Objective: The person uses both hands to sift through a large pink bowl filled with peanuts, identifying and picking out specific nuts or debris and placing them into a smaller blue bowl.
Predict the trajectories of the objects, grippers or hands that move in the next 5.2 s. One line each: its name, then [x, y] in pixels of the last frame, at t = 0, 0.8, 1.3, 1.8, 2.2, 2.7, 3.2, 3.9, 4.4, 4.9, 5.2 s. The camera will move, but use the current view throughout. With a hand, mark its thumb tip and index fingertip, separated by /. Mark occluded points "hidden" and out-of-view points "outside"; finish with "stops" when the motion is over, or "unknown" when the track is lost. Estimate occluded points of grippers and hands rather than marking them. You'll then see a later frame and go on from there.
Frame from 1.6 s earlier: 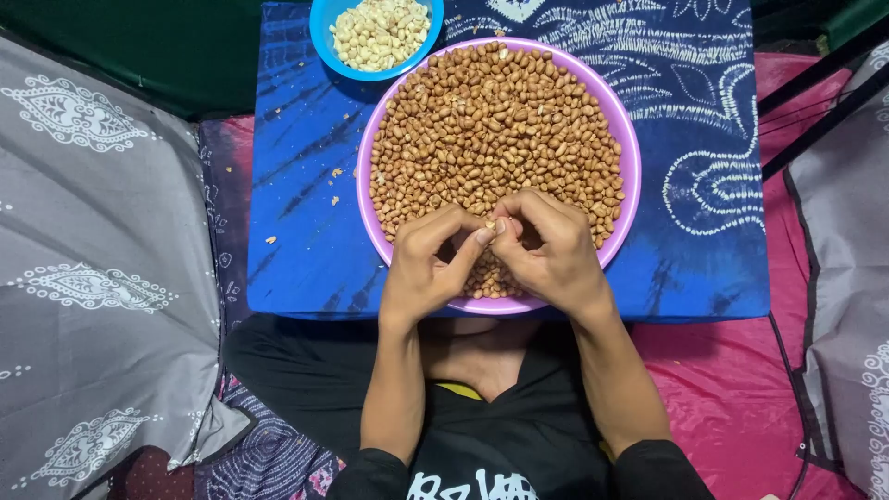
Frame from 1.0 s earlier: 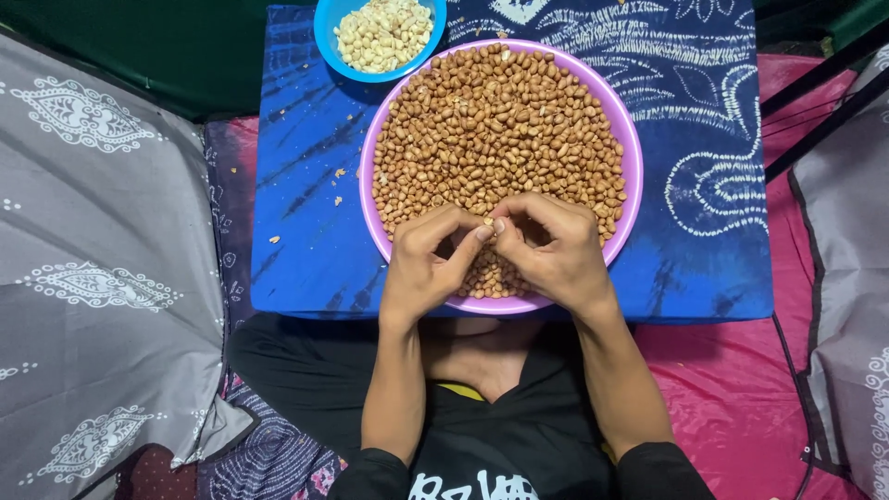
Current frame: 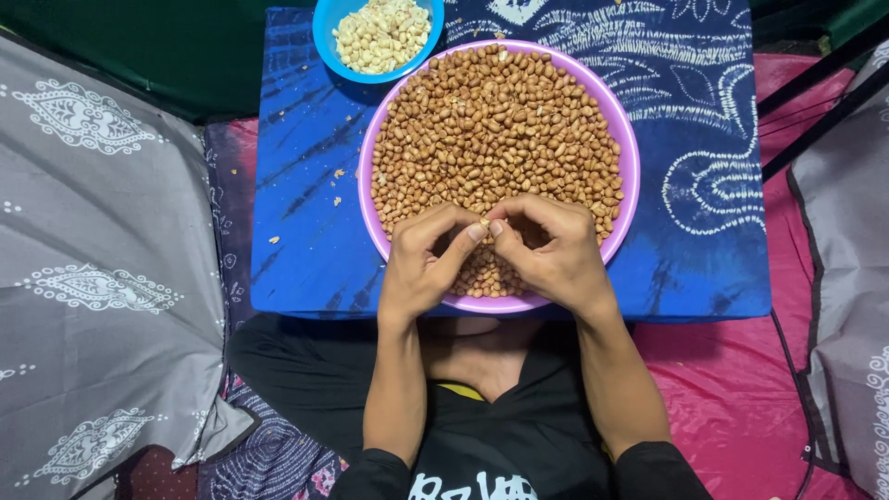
right hand: [495, 227]/[490, 226] [512, 208]/[493, 211] [492, 221]/[486, 220] [493, 214]/[486, 214] [495, 211]/[481, 206] [495, 211]/[479, 206] [488, 219]/[479, 216] [495, 212]/[486, 212] stops

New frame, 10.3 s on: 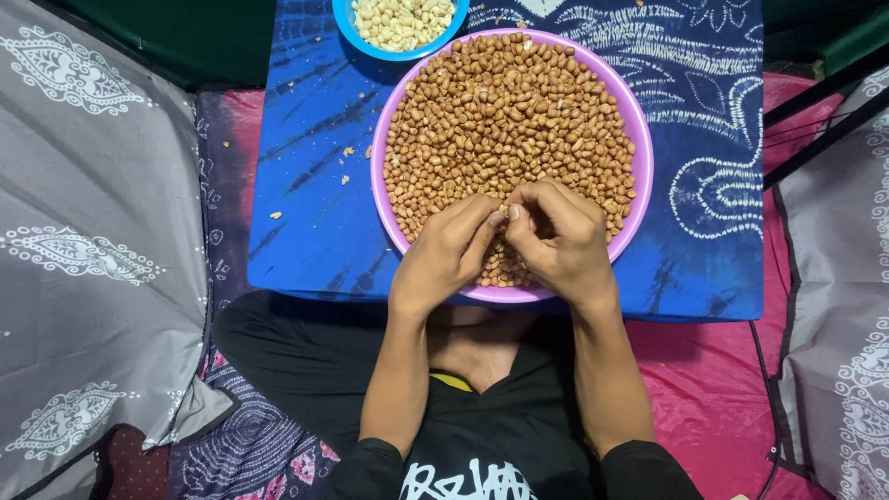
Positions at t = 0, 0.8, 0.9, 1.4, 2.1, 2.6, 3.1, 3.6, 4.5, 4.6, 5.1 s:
left hand: [494, 214]/[508, 217] [488, 213]/[505, 218] [487, 214]/[506, 219] [488, 215]/[503, 224] [458, 177]/[454, 176] [470, 188]/[472, 175] [498, 205]/[503, 186] [494, 203]/[499, 193] stops
right hand: [512, 203]/[508, 207] [531, 208]/[509, 206] [509, 213]/[507, 209] [523, 204]/[506, 215] [522, 182]/[508, 168] [492, 196]/[489, 185] [519, 204]/[506, 189] [509, 211]/[501, 194] [503, 207]/[501, 199] [500, 201]/[500, 195] [507, 200]/[504, 196]

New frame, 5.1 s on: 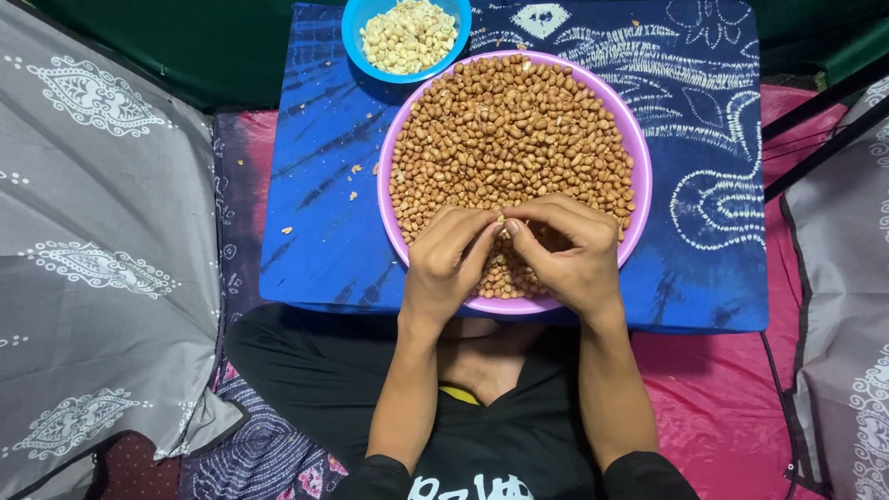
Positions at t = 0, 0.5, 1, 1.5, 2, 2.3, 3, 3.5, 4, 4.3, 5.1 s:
right hand: [511, 222]/[508, 218] [519, 219]/[511, 216] [515, 214]/[506, 213] [544, 206]/[529, 230] [513, 221]/[507, 220] [524, 212]/[513, 209] [513, 230]/[505, 225] [513, 232]/[500, 230] [510, 230]/[500, 226] [510, 228]/[499, 226] [504, 226]/[498, 229]

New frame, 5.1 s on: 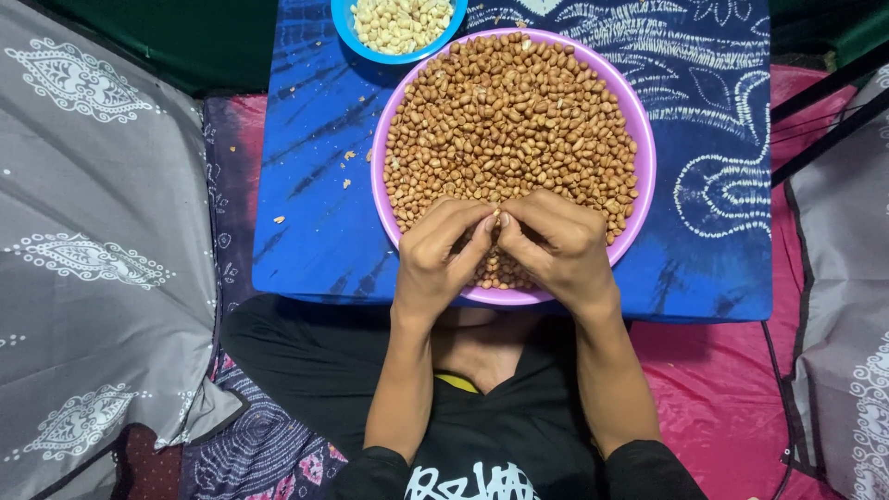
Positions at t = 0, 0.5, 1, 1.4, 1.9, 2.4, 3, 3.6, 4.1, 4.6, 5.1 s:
left hand: [492, 216]/[497, 210] [495, 220]/[501, 214] [499, 220]/[501, 210] [491, 211]/[495, 205] [489, 215]/[488, 211] [489, 219]/[488, 215] [495, 230]/[494, 229] [491, 225]/[492, 220] [495, 229]/[493, 228] [490, 225]/[491, 223] [487, 222]/[487, 222]

